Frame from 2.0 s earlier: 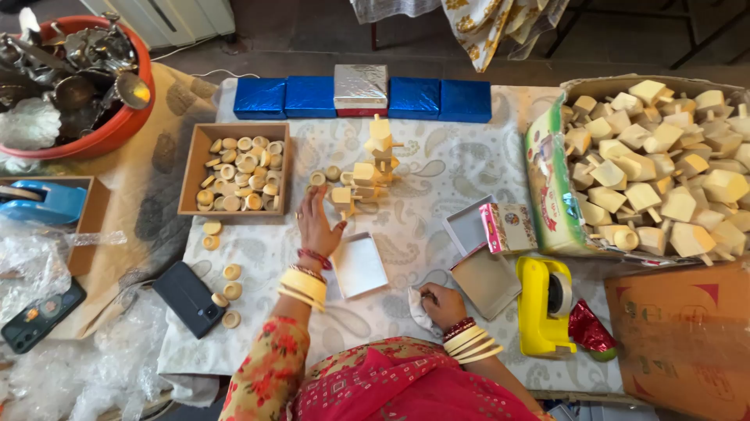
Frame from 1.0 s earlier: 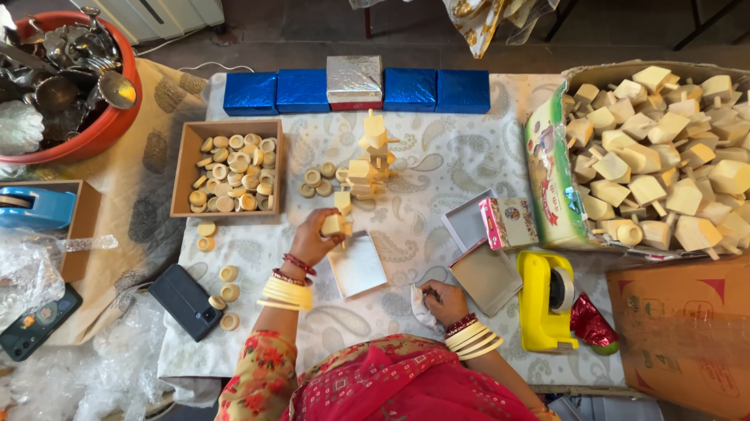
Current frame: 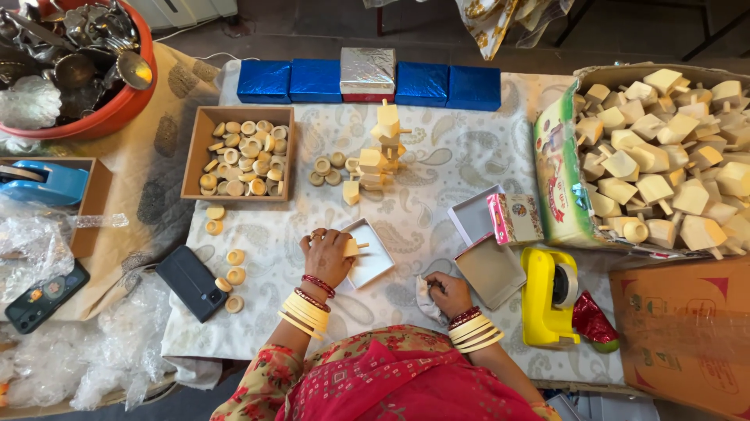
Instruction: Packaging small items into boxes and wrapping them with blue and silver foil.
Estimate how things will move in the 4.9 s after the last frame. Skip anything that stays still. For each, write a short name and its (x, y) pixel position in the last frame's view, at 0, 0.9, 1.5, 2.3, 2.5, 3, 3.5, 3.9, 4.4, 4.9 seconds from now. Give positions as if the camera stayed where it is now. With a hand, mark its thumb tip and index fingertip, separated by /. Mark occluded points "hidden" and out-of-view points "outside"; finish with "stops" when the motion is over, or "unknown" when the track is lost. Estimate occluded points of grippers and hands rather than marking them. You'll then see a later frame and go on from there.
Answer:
wooden spinning top: (352, 248) (376, 264) (369, 266) stops
round wooden disc: (322, 165) (322, 165) (322, 165) (322, 165) (321, 161) (316, 176) (359, 230) (362, 239) (368, 240) (373, 242)
round wooden disc: hidden hidden hidden hidden hidden hidden (375, 221) (372, 234) stops
left hand: (351, 259)/(349, 238) (378, 275)/(366, 261) (376, 286)/(374, 259) (325, 187)/(313, 144) (326, 185)/(319, 148) (318, 186)/(314, 167) (371, 236)/(365, 224) (365, 246)/(365, 236) (370, 247)/(378, 238) (359, 246)/(367, 236)

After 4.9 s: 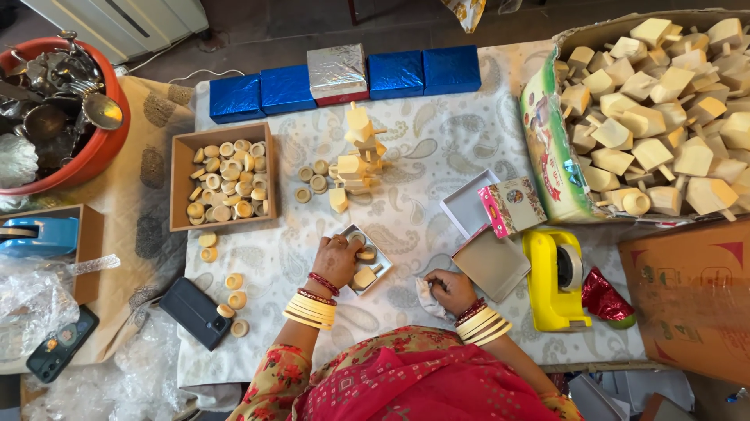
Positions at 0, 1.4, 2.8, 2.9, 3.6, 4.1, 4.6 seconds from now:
floral printed box lid: (512, 206) (512, 206) (513, 202) (509, 201) (357, 262) (380, 275) (381, 265)
white wiping cloth: (427, 297) (427, 296) (411, 310) (411, 310) (401, 305) (380, 254) (396, 257)
left hand: (352, 258)/(359, 247) (344, 265)/(338, 249) (313, 262)/(297, 251) (312, 264)/(299, 252) (331, 261)/(326, 251) (366, 276)/(362, 244) (355, 267)/(365, 242)
right hand: (437, 285)/(428, 280) (435, 284)/(427, 278) (490, 221)/(521, 196) (495, 221)/(516, 198) (404, 299)/(406, 279) (401, 263)/(392, 246) (411, 268)/(399, 258)

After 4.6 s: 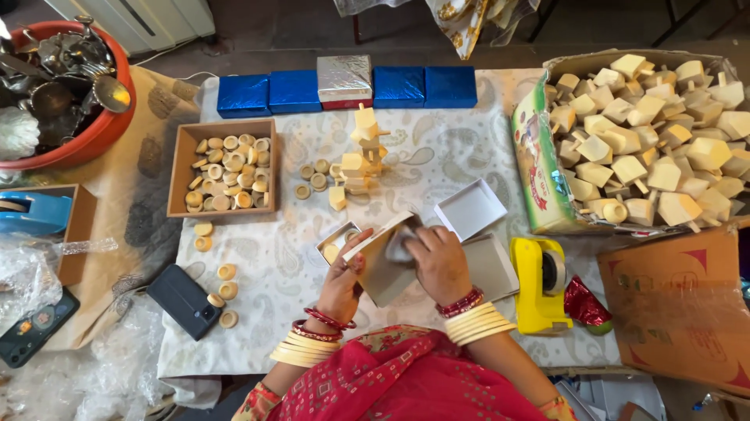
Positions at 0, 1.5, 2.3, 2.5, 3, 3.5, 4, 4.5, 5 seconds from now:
floral printed box lid: (383, 257) (395, 253) (372, 246) (402, 257) (397, 265) (366, 230) (400, 233) (371, 251) (354, 255)
white wiping cloth: (401, 246) (445, 254) (377, 281) (364, 294) (440, 243) (385, 301) (380, 290) (420, 294) (418, 293)
left hand: (360, 254)/(370, 233) (380, 264)/(383, 257) (323, 239)/(357, 221) (358, 244)/(394, 240) (365, 254)/(381, 240) (356, 237)/(357, 216) (358, 239)/(370, 237) (326, 247)/(337, 241) (305, 235)/(315, 242)
right hand: (413, 260)/(403, 249) (445, 257)/(455, 248) (383, 298)/(383, 266) (375, 313)/(365, 284) (441, 246)/(443, 225) (390, 308)/(378, 294) (396, 292)/(389, 277) (430, 302)/(426, 288) (429, 301)/(426, 288)

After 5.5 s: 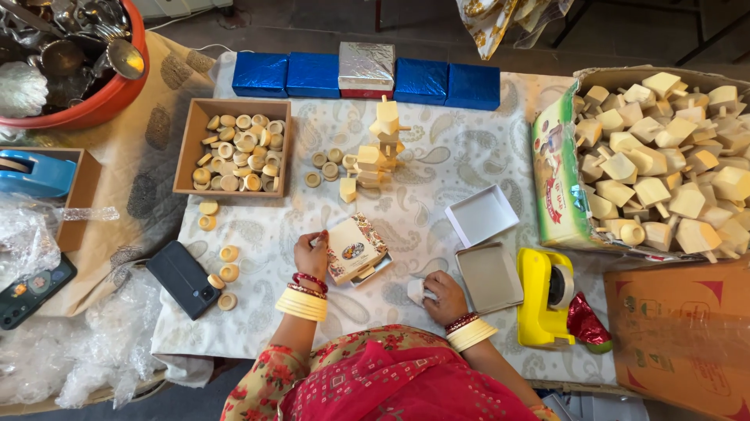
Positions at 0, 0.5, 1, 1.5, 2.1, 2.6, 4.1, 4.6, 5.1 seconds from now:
floral printed box lid: (354, 248) (350, 249) (363, 250) (364, 261) (330, 231) (299, 221) (298, 229) stops
white wiping cloth: (417, 290) (417, 291) (416, 288) (416, 288) (417, 288) (415, 288) (378, 270) (363, 294) (351, 292)
white box tray: (482, 215) (482, 215) (482, 215) (482, 215) (482, 215) (482, 215) (369, 276) (378, 282) (362, 268)
left hand: (325, 232)/(321, 236) (341, 250)/(310, 241) (362, 278)/(367, 227) (335, 264)/(386, 253) (346, 257)/(334, 209) (349, 258)/(330, 198) (362, 249)/(377, 245) (367, 251)/(387, 250) (353, 240)/(378, 236)
right hand: (427, 299)/(425, 286) (426, 300)/(424, 285) (425, 297)/(424, 284) (426, 299)/(424, 285) (426, 298)/(425, 285) (425, 298)/(425, 285) (381, 273)/(379, 255) (369, 294)/(362, 290) (365, 316)/(347, 303)

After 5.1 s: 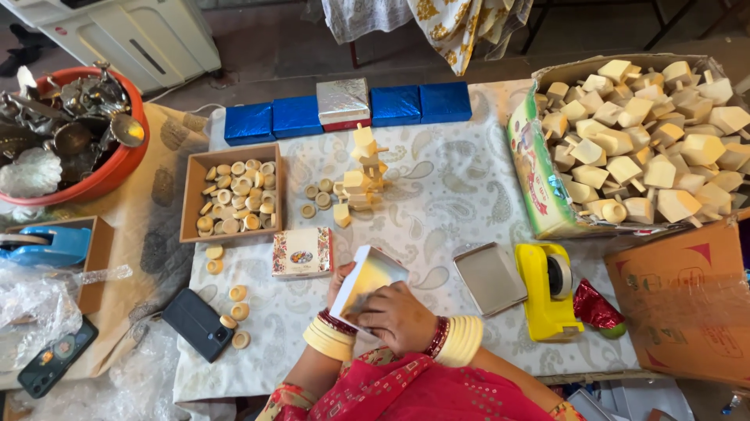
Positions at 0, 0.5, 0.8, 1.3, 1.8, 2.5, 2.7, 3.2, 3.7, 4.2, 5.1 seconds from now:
white wiping cloth: (357, 310) (396, 297) (417, 290) (449, 279) (440, 263) (420, 227) (363, 343) (391, 250) (314, 289) hidden hidden
white box tray: (367, 288) (380, 297) (376, 291) (394, 267) (399, 271) (434, 298) (433, 260) (428, 292) (399, 290) (379, 283) (370, 267)
left hand: (354, 262)/(377, 254) (378, 282)/(392, 262) (370, 276)/(387, 254) (360, 262)/(363, 255) (386, 298)/(400, 272) (436, 362)/(439, 315) (420, 347)/(416, 290) (393, 373)/(407, 348) (361, 344)/(358, 316) (333, 338)/(330, 309) (324, 268)/(354, 261)
right hand: (375, 332)/(356, 321) (394, 297)/(391, 285) (387, 351)/(369, 325) (451, 254)/(454, 251) (416, 268)/(402, 242) (438, 267)/(421, 259) (382, 365)/(379, 352) (421, 227)/(393, 241) (326, 313)/(331, 294) (400, 243)/(385, 242) (327, 305)/(318, 292)

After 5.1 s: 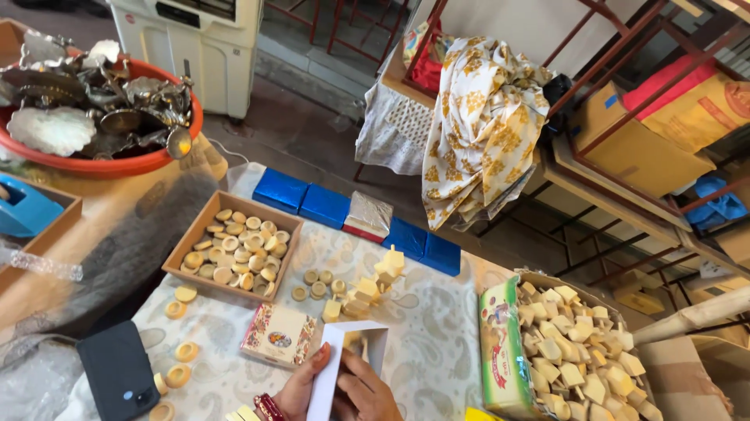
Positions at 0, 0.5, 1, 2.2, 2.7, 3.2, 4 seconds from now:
white box tray: (347, 365) (337, 359) (343, 374) (330, 375) (336, 380) (345, 389) (368, 353)
left hand: (325, 350)/(353, 355) (322, 351)/(337, 353) (341, 360)/(351, 354) (314, 351)/(332, 368) (321, 354)/(341, 375) (332, 360)/(350, 379) (329, 353)/(332, 362)
right hand: (333, 396)/(336, 378) (336, 394)/(338, 374) (356, 372)/(359, 353) unknown

